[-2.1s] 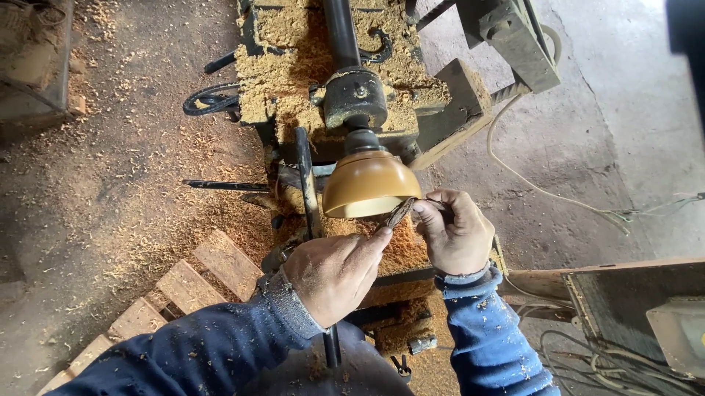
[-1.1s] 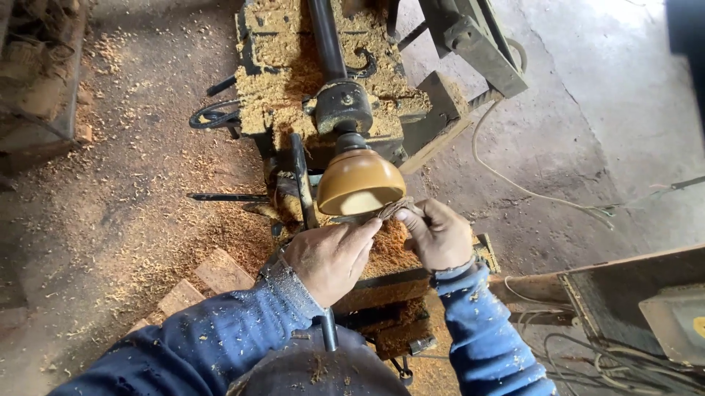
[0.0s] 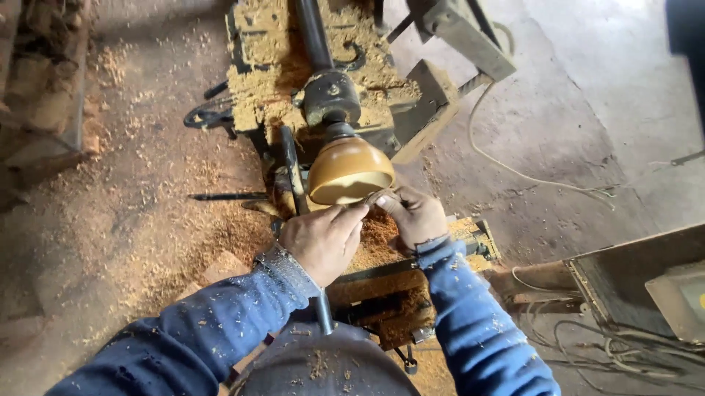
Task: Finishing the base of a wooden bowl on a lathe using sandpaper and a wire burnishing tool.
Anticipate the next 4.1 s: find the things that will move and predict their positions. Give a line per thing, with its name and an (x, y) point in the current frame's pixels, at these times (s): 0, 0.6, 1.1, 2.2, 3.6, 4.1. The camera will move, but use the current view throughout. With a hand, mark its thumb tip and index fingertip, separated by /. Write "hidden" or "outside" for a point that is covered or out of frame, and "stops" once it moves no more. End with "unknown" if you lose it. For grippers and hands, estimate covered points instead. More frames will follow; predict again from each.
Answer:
folded brown sandpaper strip: (377, 197) (365, 168) (352, 155) (348, 159) (340, 137) (351, 148)
left hand: (357, 218)/(371, 205) (326, 185)/(349, 169) (320, 159)/(336, 148) (314, 164)/(330, 154) (306, 148)/(321, 145) (313, 162)/(326, 153)
right hand: (374, 195)/(383, 203) (380, 152)/(403, 175) (361, 146)/(392, 172) (350, 153)/(381, 180) (352, 132)/(379, 158) (363, 144)/(388, 171)

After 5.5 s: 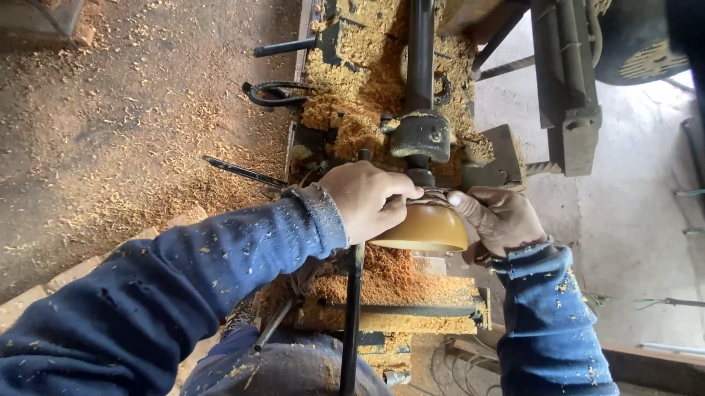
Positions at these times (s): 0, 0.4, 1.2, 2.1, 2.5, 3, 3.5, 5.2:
folded brown sandpaper strip: (434, 197) (435, 195) (433, 199) (423, 227) (430, 208) (435, 223) (438, 253) outside
left hand: (400, 197)/(413, 199) (402, 197)/(415, 195) (395, 197)/(409, 197) (382, 234)/(397, 231) (390, 209)/(403, 208) (390, 225)/(407, 224) (395, 260)/(427, 262) outside
right hand: (452, 193)/(468, 220) (447, 193)/(465, 220) (452, 188)/(466, 222) (445, 230)/(470, 255) (447, 208)/(468, 247) (452, 230)/(470, 254) (450, 255)/(479, 262) unknown

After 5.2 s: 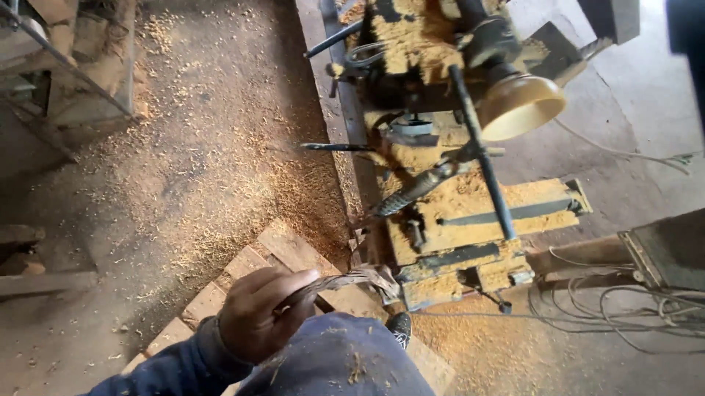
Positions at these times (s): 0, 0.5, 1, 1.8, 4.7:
folded brown sandpaper strip: (344, 280) (317, 323) (337, 366) hidden hidden
left hand: (309, 295)/(316, 274) (294, 336)/(303, 311) (313, 387)/(322, 362) outside unknown

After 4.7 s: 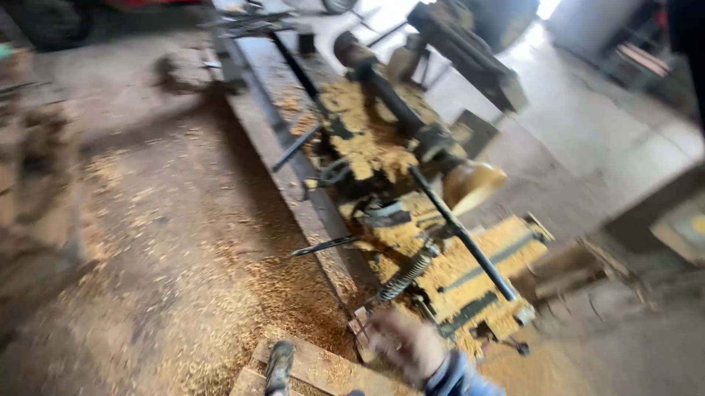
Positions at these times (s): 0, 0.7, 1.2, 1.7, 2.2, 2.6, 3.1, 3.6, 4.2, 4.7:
right hand: (371, 340)/(366, 322) (444, 158)/(469, 146) (487, 154)/(489, 153) (513, 161)/(507, 154) (501, 173)/(507, 162) (500, 176)/(504, 166) (489, 184)/(488, 175) (482, 186)/(477, 183) (488, 196)/(494, 195) (472, 224)/(469, 193)

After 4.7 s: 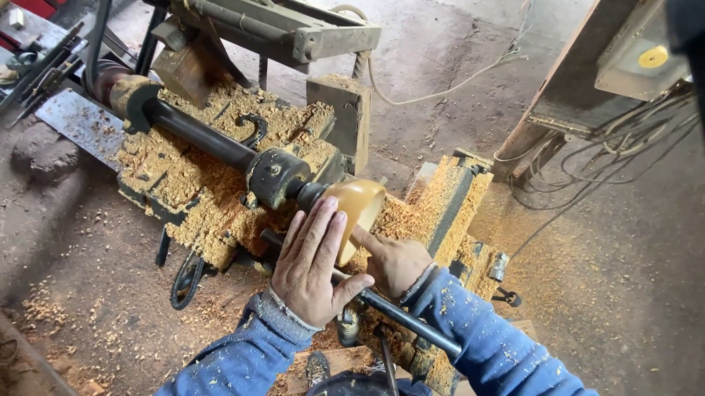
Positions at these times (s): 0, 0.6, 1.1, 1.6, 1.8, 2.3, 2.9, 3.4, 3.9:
left hand: (372, 284)/(342, 217) (376, 285)/(343, 219) (319, 394)/(303, 325) outside/(173, 371) (135, 383)/(169, 359) outside outside/(165, 391) outside/(189, 392) (230, 384)/(227, 378)
right hand: (370, 256)/(346, 222) (373, 268)/(353, 231) (419, 287)/(416, 264) (367, 315)/(389, 316) (366, 310)/(395, 315) outside (380, 368)/(388, 369) (414, 381)/(416, 377) (382, 283)/(408, 230)

